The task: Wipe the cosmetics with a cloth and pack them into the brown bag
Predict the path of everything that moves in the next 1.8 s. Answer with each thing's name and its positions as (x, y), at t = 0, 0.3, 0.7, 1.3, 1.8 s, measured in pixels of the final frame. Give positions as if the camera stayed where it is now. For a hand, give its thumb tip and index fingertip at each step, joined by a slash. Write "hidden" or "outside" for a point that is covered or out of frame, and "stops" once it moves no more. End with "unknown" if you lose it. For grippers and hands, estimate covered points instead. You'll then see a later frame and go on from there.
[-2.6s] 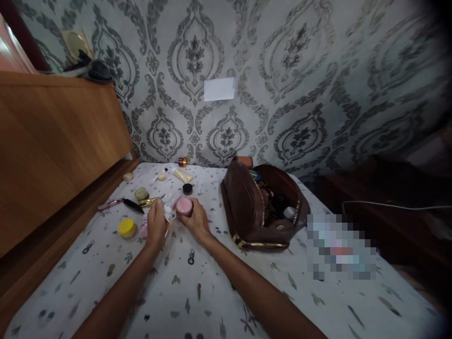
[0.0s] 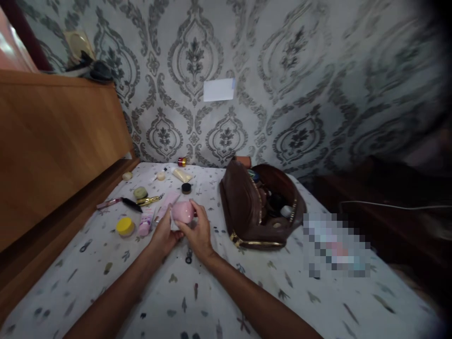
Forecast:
pink round jar: (183, 213) (189, 215) (189, 214) (191, 211) (192, 209)
white cloth: (173, 219) (180, 226) (180, 227) (196, 214) (183, 223)
left hand: (175, 204)/(181, 207) (184, 205)/(187, 213) (183, 209)/(183, 215) (194, 223)/(199, 213) (188, 206)/(187, 202)
right hand: (179, 219)/(188, 201) (181, 220)/(192, 202) (181, 220)/(192, 201) (193, 216)/(194, 211) (185, 215)/(192, 201)

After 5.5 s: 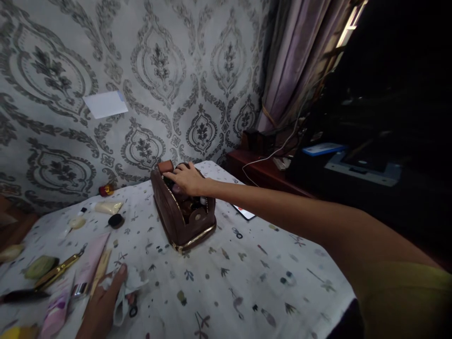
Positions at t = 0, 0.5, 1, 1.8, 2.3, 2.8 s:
white cloth: hidden (124, 293) (119, 297) (90, 276) outside (2, 311)
yellow-lidded jar: (19, 334) (19, 334) (19, 334) (19, 334) (15, 336) (33, 291)
right hand: (175, 188)/(164, 175) (176, 188)/(164, 173) (143, 190)/(145, 194) (111, 254)/(112, 257) stops

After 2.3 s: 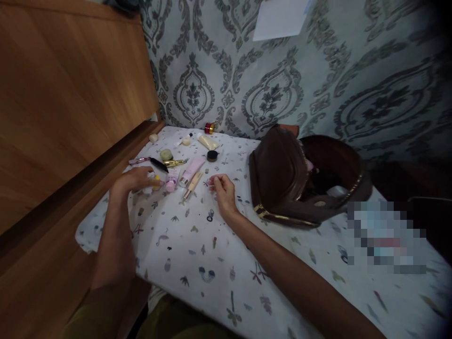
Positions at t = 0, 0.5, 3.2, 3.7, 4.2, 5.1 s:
white cloth: (152, 176) (164, 164) (214, 122) (223, 156) (237, 213) (212, 187)
yellow-lidded jar: (157, 180) (171, 165) (202, 180) stops
red jar with gold lid: (209, 128) (209, 128) (219, 127) (220, 183) (219, 191) (216, 205)
left hand: (164, 181)/(154, 176) (177, 167)/(170, 161) (224, 123)/(215, 128) unknown
right hand: (215, 177)/(212, 180) (214, 178)/(212, 179) (217, 183)/(222, 170) (214, 188)/(231, 169) (230, 205)/(229, 193) (209, 211)/(218, 192)

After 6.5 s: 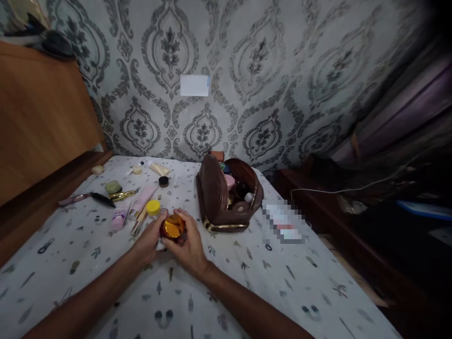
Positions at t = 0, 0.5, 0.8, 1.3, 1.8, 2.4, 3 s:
white cloth: hidden (162, 241) (162, 231) (162, 216) (176, 219) (163, 222) (161, 221)
red jar with gold lid: (174, 228) (175, 225) (175, 226) (172, 224) (187, 216) (173, 218) (172, 218)
right hand: (164, 237)/(175, 212) (165, 234)/(175, 212) (169, 232)/(174, 211) (167, 237)/(175, 206) (178, 222)/(186, 205) (174, 223)/(171, 212) (174, 225)/(173, 215)

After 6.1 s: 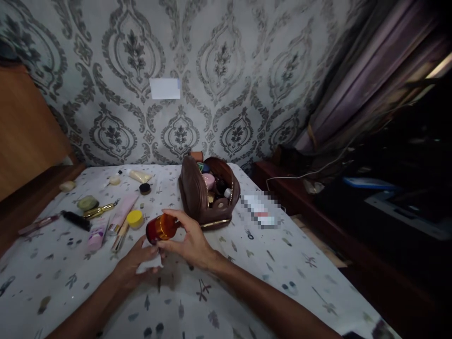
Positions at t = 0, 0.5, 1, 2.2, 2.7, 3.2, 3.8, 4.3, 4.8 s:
white cloth: (150, 263) (152, 260) (154, 258) (168, 235) (166, 235) (170, 233) (176, 230) (168, 246) (212, 225)
red jar with gold lid: (161, 229) (166, 244) (171, 237) (178, 232) (182, 243) (178, 244) (186, 239) (184, 238) (235, 201)
right hand: (156, 245)/(160, 212) (163, 265)/(161, 228) (167, 257)/(170, 222) (181, 234)/(180, 226) (172, 262)/(173, 227) (179, 258)/(176, 230) (176, 256)/(177, 228) (176, 260)/(178, 223) (228, 210)/(236, 189)

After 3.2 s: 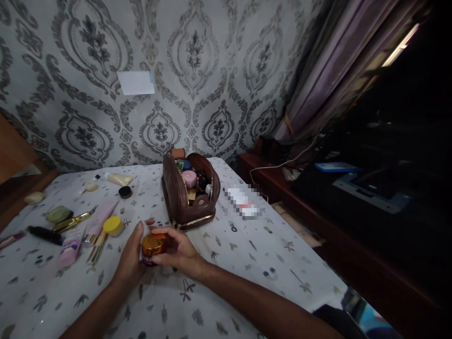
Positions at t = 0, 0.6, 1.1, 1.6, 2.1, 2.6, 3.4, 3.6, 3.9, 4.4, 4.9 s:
white cloth: (147, 237) (153, 233) (145, 252) (189, 224) (192, 223) (194, 226) (188, 223) (188, 207) hidden hidden hidden
red jar with gold lid: (153, 249) (164, 241) (160, 242) (208, 198) (196, 175) (192, 180) (194, 186) stops
right hand: (153, 263)/(153, 233) (151, 262)/(155, 231) (149, 266)/(153, 226) (200, 207)/(209, 185) (193, 183)/(190, 167) (195, 187)/(186, 176) (198, 174)/(195, 175) (201, 188)/(198, 192) (201, 195)/(204, 201) (198, 205)/(203, 208) (199, 204)/(201, 206)

